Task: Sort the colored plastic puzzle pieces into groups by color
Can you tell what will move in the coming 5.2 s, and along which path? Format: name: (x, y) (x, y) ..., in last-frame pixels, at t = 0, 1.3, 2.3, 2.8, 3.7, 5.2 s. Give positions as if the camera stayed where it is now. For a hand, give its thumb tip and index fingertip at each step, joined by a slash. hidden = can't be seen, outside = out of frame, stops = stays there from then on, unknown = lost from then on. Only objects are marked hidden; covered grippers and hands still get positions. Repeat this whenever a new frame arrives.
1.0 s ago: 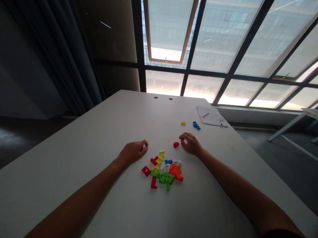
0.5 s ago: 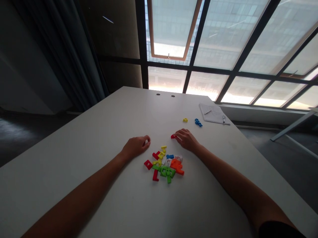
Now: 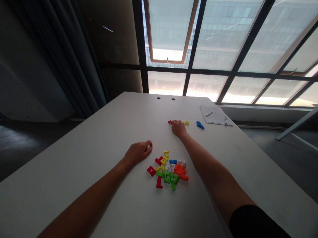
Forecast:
red puzzle piece: (158, 161) (157, 160) (170, 131) (173, 123) stops
red square puzzle piece: (151, 171) (151, 171) (151, 171) (151, 171) (151, 171) (177, 123)
right hand: (174, 126)/(170, 123) (161, 164)/(156, 162) (170, 131)/(170, 131) (174, 124)/(175, 124) (168, 146)/(164, 144) (177, 124)/(179, 123)

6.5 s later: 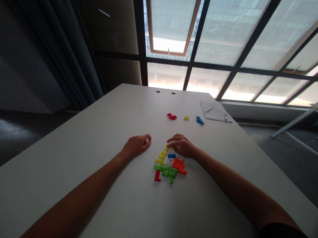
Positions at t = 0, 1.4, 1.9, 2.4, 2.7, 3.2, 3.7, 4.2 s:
yellow puzzle piece: (166, 149) (189, 126) (190, 121) (188, 120) stops
right hand: (172, 146)/(167, 147) (190, 127)/(188, 125) (189, 125)/(189, 122) (190, 123)/(189, 119) (192, 123)/(191, 120) (191, 124)/(189, 116) (190, 125)/(187, 121) (190, 124)/(188, 121)

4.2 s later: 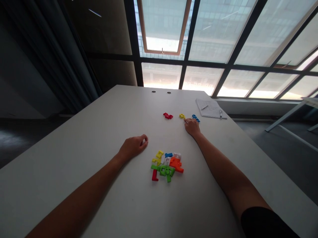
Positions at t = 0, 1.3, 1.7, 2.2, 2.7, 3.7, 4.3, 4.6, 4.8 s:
yellow puzzle piece: (160, 154) (163, 149) (178, 131) (181, 119) stops
white puzzle piece: (177, 155) (177, 155) (177, 155) (177, 155) (177, 155) (178, 156) (191, 136) (199, 130) (199, 129)
right hand: (186, 123)/(184, 120) (169, 155)/(162, 152) (182, 138)/(178, 132) (179, 126)/(180, 120) (179, 124)/(181, 118) (180, 153)/(177, 153) (195, 138)/(189, 135) (202, 132)/(197, 130) (203, 131)/(199, 126)

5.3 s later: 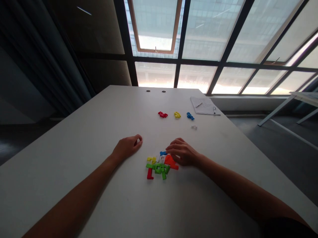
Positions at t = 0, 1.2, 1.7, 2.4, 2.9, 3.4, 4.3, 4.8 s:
blue puzzle piece: (163, 153) (186, 134) (185, 133) (181, 129) (189, 122) (190, 121) stops
right hand: (171, 155)/(165, 155) (188, 134)/(184, 134) (187, 135)/(184, 134) (181, 131)/(179, 130) (189, 122)/(187, 122) (193, 121)/(190, 119) (194, 119)/(190, 114) (183, 150)/(179, 151)

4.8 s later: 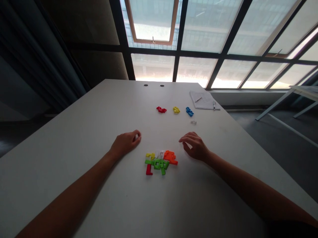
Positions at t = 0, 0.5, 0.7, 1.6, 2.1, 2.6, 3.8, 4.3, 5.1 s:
orange puzzle piece: (174, 161) (176, 156) (182, 142) (176, 121) stops
orange puzzle piece: (167, 153) (167, 153) (167, 153) (167, 153) (167, 150) (181, 127) (178, 119) stops
orange puzzle piece: (172, 157) (172, 157) (172, 157) (172, 157) (172, 157) (172, 157) (172, 157) (172, 157) (175, 140)
orange L-shaped puzzle piece: (167, 157) (167, 157) (167, 157) (167, 157) (167, 157) (167, 157) (167, 157) (167, 157) (169, 137)
right hand: (183, 145)/(178, 147) (176, 159)/(176, 157) (182, 143)/(180, 142) (179, 125)/(174, 120) (175, 146)/(170, 150) (184, 130)/(181, 128) (177, 122)/(177, 119) (178, 126)/(176, 124) (176, 142)/(173, 141)

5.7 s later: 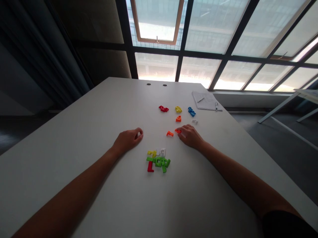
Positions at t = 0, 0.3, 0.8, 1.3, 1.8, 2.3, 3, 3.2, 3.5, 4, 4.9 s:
orange puzzle piece: (178, 131) (174, 127) (169, 120) (166, 122) (170, 117) (180, 109) (175, 114) (175, 114) (174, 116) (174, 116) (176, 117)
right hand: (178, 134)/(176, 131) (173, 130)/(171, 128) (166, 121)/(168, 118) (168, 124)/(164, 122) (169, 118)/(169, 117) (181, 110)/(178, 109) (176, 113)/(176, 112) (175, 114)/(175, 113) (172, 117)/(172, 116) (172, 117)/(170, 115) (175, 121)/(175, 119)

